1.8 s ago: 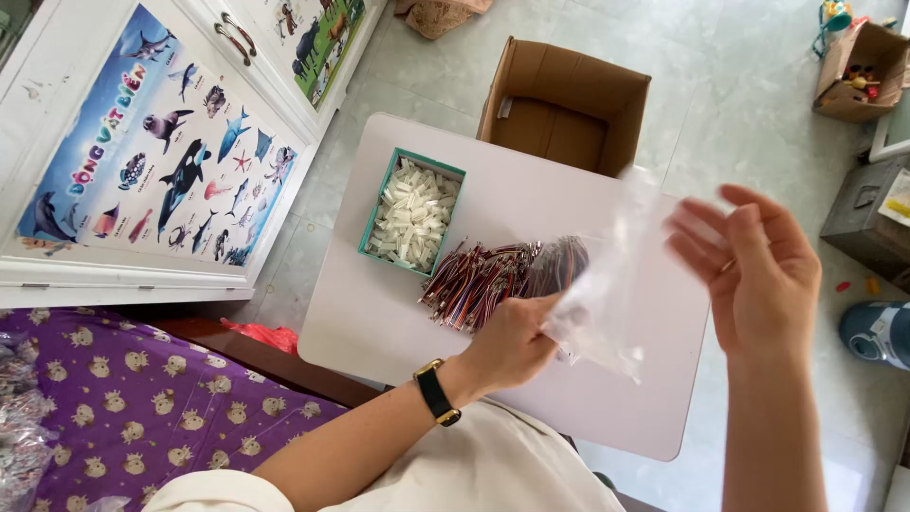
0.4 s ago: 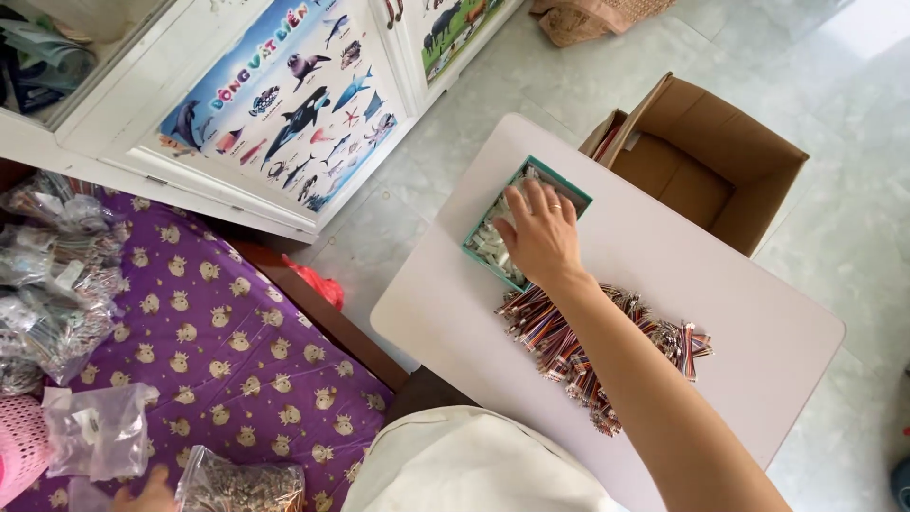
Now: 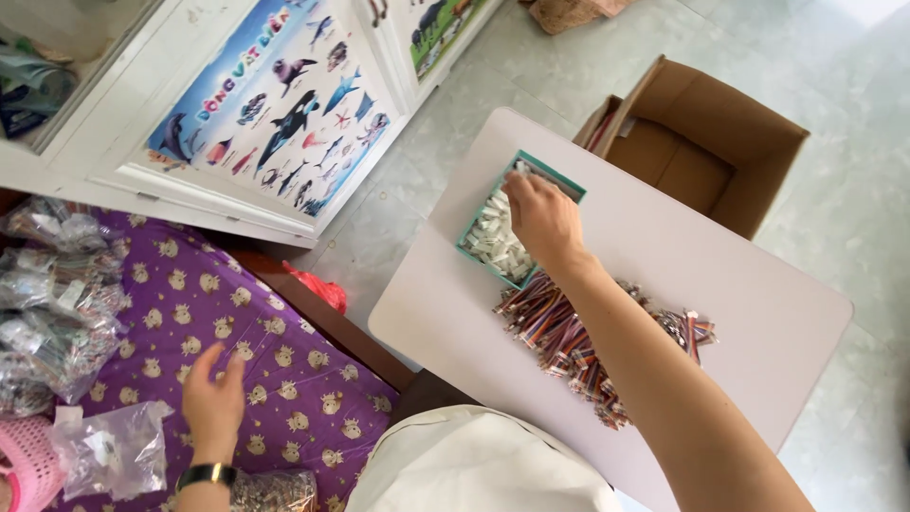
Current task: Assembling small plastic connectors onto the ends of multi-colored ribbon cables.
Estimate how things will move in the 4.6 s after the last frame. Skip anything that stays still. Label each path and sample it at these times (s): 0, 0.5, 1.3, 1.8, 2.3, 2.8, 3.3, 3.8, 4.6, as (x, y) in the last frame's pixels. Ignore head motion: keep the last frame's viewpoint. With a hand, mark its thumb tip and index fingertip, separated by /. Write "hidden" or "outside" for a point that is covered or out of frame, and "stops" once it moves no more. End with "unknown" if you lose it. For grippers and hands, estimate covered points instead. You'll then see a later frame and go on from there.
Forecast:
pile of multi-colored ribbon cables: (594, 341) (594, 341) (686, 336) (667, 335) (710, 325) stops
handful of white plastic connectors: (520, 176) (727, 330) hidden hidden (683, 437) (687, 419) (691, 399) (695, 377) (668, 370)
multi-colored ribbon cable: hidden hidden hidden hidden (663, 376) (674, 338) (657, 378) (641, 344) (635, 345)
left hand: (243, 361)/(223, 349) (567, 307)/(575, 302) (580, 342)/(571, 320) (546, 321)/(566, 278) (658, 362)/(662, 362) (697, 350)/(697, 357) (694, 375)/(694, 388) (669, 341)/(667, 355) (668, 343)/(661, 360)
right hand: (511, 190)/(510, 178) (757, 299)/(740, 284) (660, 388)/(662, 402) (652, 386)/(659, 391) (678, 388)/(665, 391) (648, 378)/(638, 371) (711, 354)/(692, 347) (703, 337)/(673, 325) (684, 330)/(655, 321)

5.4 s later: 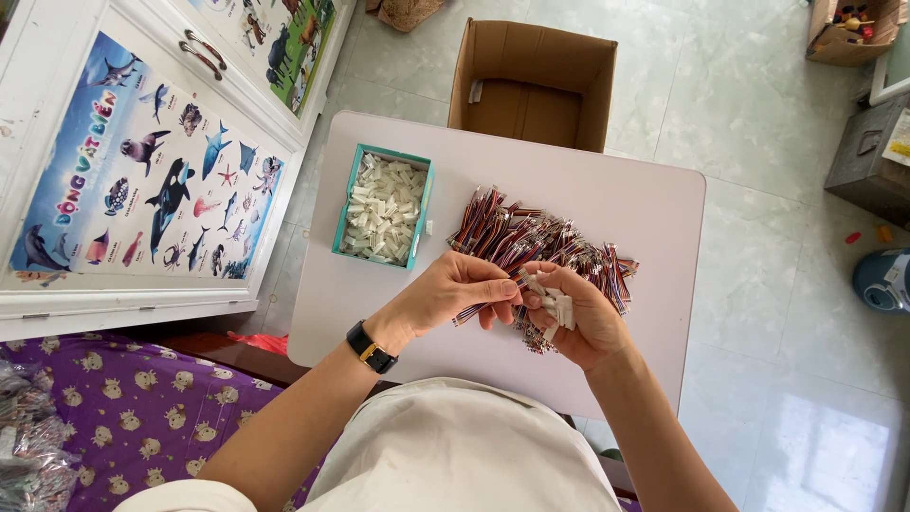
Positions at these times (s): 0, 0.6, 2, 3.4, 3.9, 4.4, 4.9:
handful of white plastic connectors: (555, 306) (557, 311) (567, 323) (550, 300) (548, 306) (533, 313) (586, 325)
multi-colored ribbon cable: (488, 299) (486, 303) (468, 309) (494, 299) (495, 300) (486, 304) (411, 320)
left hand: (513, 288)/(516, 303) (511, 291)/(512, 308) (497, 305)/(500, 318) (501, 306)/(499, 313) (498, 303)/(494, 324) (487, 313)/(477, 337) (422, 301)/(422, 289)
right hand: (544, 281)/(526, 262) (532, 281)/(518, 270) (534, 304)/(522, 282) (515, 304)/(514, 286) (506, 307)/(510, 291) (494, 313)/(497, 298) (569, 282)/(556, 272)

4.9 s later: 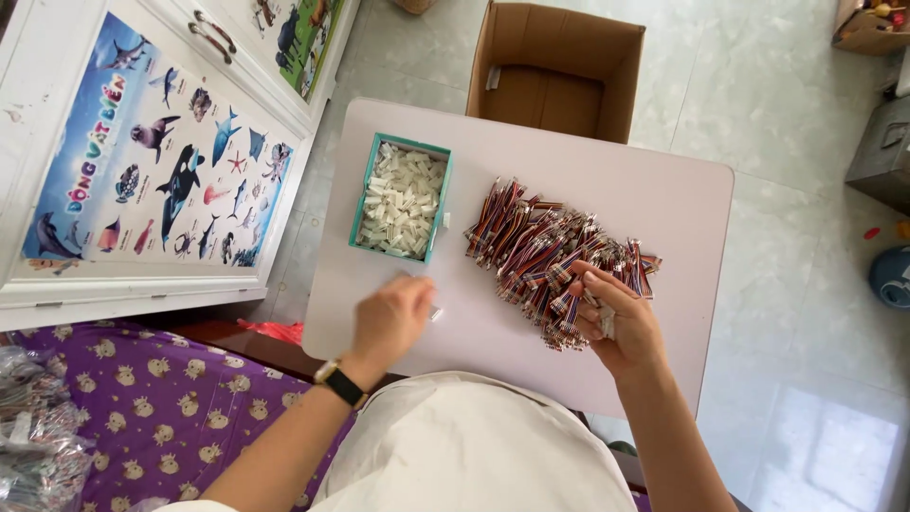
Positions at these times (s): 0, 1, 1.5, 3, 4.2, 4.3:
handful of white plastic connectors: (604, 319) hidden hidden (579, 307) (593, 337) (592, 338)
multi-colored ribbon cable: (424, 311) (408, 297) stops
multi-colored ribbon cable: hidden (525, 271) (514, 282) (500, 305) (489, 323) (488, 324)
left hand: (435, 292)/(434, 280) (538, 280)/(548, 277) (531, 263)/(547, 265) (525, 282)/(537, 284) (528, 324)/(533, 325) (529, 324)/(534, 325)
right hand: (588, 274)/(574, 264) (523, 317)/(532, 334) (551, 306)/(536, 303) (572, 260)/(536, 251) (563, 311)/(544, 293) (564, 313)/(545, 294)

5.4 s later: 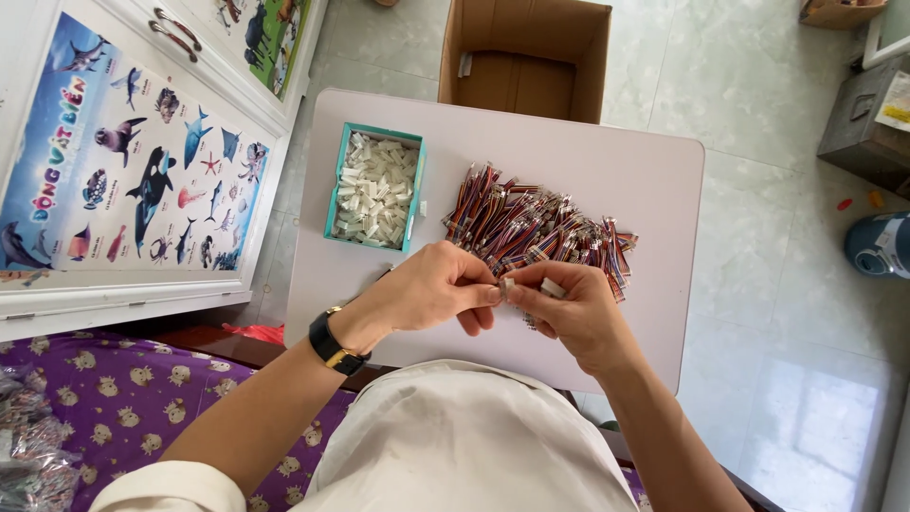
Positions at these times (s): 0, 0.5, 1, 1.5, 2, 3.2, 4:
handful of white plastic connectors: (553, 289) (557, 282) (550, 284) (540, 286) (586, 299) hidden (558, 302)
multi-colored ribbon cable: (492, 289) (460, 296) (494, 282) (487, 282) (403, 299) (367, 291) (367, 291)
left hand: (493, 297)/(498, 313) (487, 273)/(491, 291) (495, 288)/(493, 307) (491, 291)/(481, 314) (417, 272)/(411, 265) (506, 258)/(521, 257) (499, 277)/(512, 277)
right hand: (514, 295)/(512, 282) (515, 287)/(511, 272) (512, 285)/(510, 270) (499, 288)/(497, 275) (583, 243)/(552, 263) (529, 299)/(516, 291) (545, 273)/(519, 255)

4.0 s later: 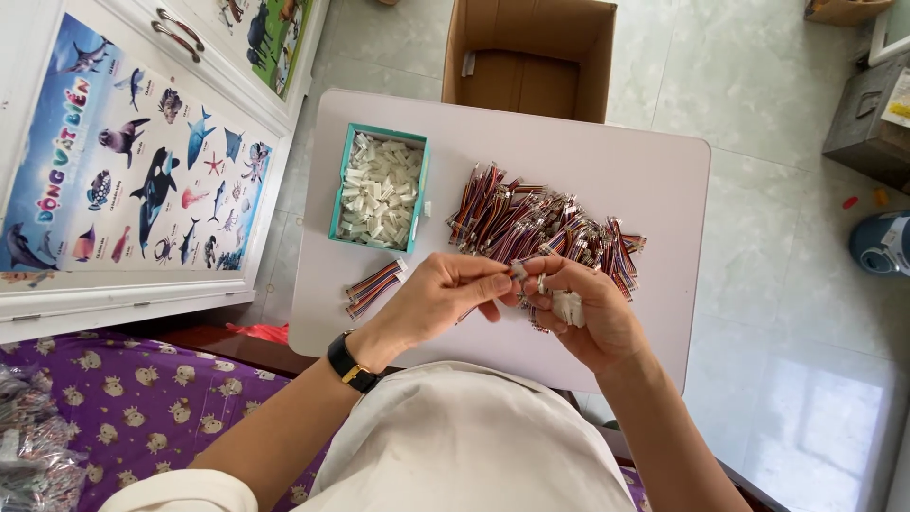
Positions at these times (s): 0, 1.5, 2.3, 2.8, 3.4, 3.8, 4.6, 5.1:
handful of white plastic connectors: (566, 306) (570, 307) (562, 299) (558, 297) (624, 298) (599, 318) (545, 356) hidden
multi-colored ribbon cable: (486, 293) (471, 310) (501, 298) (498, 296) (399, 272) (374, 288) stops
multi-colored ribbon cable: hidden hidden hidden hidden hidden hidden (504, 301) (500, 270)
left hand: (507, 280)/(519, 281) (506, 309)/(510, 315) (506, 312)/(506, 321) (502, 298)/(500, 320) (418, 284)/(418, 279) (518, 273)/(522, 260) (490, 270)/(511, 298) (505, 273)/(516, 273)
right hand: (552, 276)/(526, 258) (538, 305)/(529, 283) (527, 302)/(525, 285) (515, 300)/(518, 285) (612, 252)/(591, 257) (587, 270)/(565, 277) (515, 313)/(514, 325) (500, 308)/(501, 313)

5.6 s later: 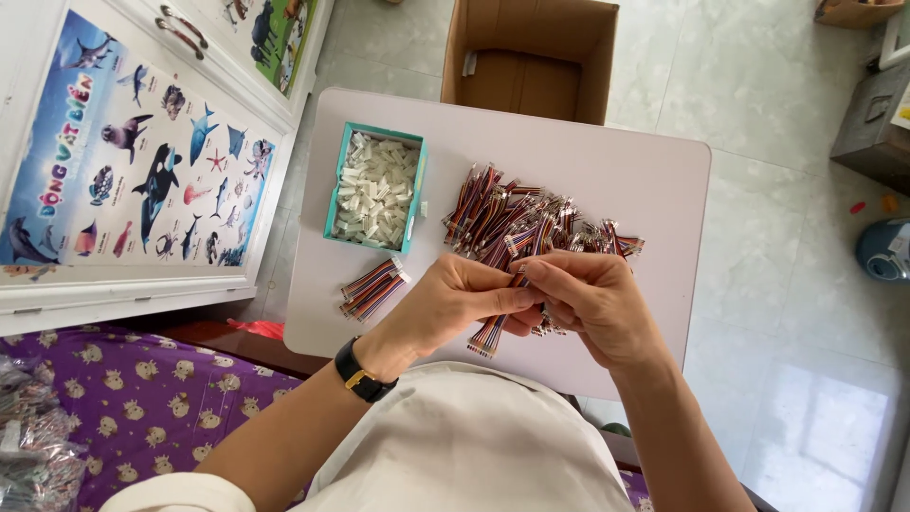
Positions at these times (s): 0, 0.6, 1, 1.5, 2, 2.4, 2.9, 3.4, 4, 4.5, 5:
handful of white plastic connectors: hidden hidden (561, 301) (551, 324) (551, 336) (552, 331) (562, 334) (576, 343) hidden hidden (564, 337)
multi-colored ribbon cable: (500, 310) (497, 318) (482, 300) (478, 320) (470, 314) (481, 321) (459, 336) (462, 333) (457, 330) stops
left hand: (523, 293)/(535, 291) (521, 298)/(534, 303) (502, 280)/(516, 282) (504, 305)/(514, 310) (499, 301)/(509, 304) (505, 328)/(514, 331) (496, 328)/(500, 335) (502, 331)/(505, 338) (497, 331)/(502, 334) (498, 325)/(504, 327) (498, 320)/(504, 320)
right hand: (540, 268)/(526, 259) (519, 266)/(511, 271) (550, 267)/(504, 238) (524, 295)/(508, 274) (519, 295)/(501, 292) (522, 295)/(508, 283) (523, 318)/(508, 299) (535, 319)/(521, 299) (528, 322)/(519, 301) (529, 322)/(519, 300) (529, 306)/(515, 283)

